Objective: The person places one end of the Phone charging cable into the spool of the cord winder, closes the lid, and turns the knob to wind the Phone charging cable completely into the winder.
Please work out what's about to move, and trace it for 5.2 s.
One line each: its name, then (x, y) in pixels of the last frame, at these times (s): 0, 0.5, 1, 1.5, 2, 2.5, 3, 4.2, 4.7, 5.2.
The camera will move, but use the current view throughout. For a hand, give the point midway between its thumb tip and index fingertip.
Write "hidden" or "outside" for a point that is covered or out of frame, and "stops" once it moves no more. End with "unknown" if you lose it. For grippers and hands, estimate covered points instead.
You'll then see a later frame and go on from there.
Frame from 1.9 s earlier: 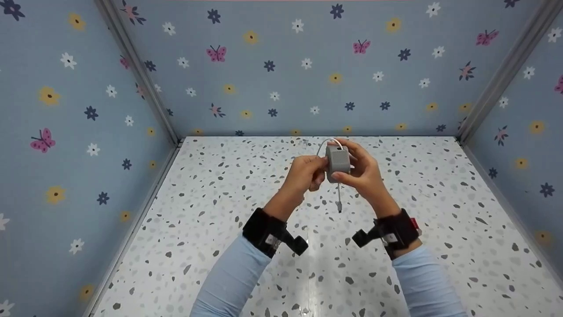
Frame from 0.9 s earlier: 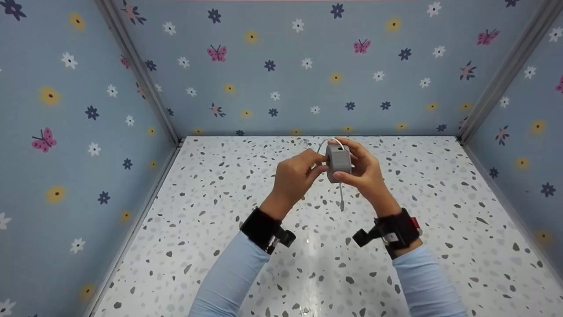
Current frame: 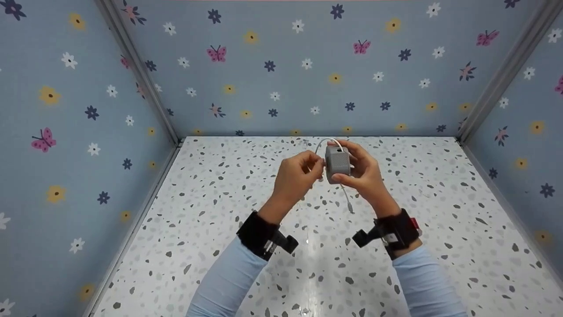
white charging cable: (330, 139) (329, 139) (333, 135) (344, 143) (344, 145) (340, 146) (349, 155) stops

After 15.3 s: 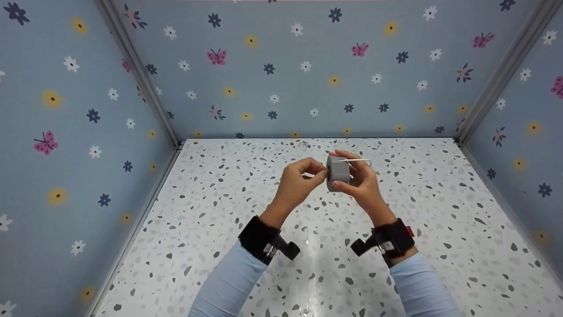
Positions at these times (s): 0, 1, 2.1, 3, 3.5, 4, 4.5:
white charging cable: (355, 159) (356, 171) (313, 170) (322, 159) (324, 159) (332, 150) (330, 154)

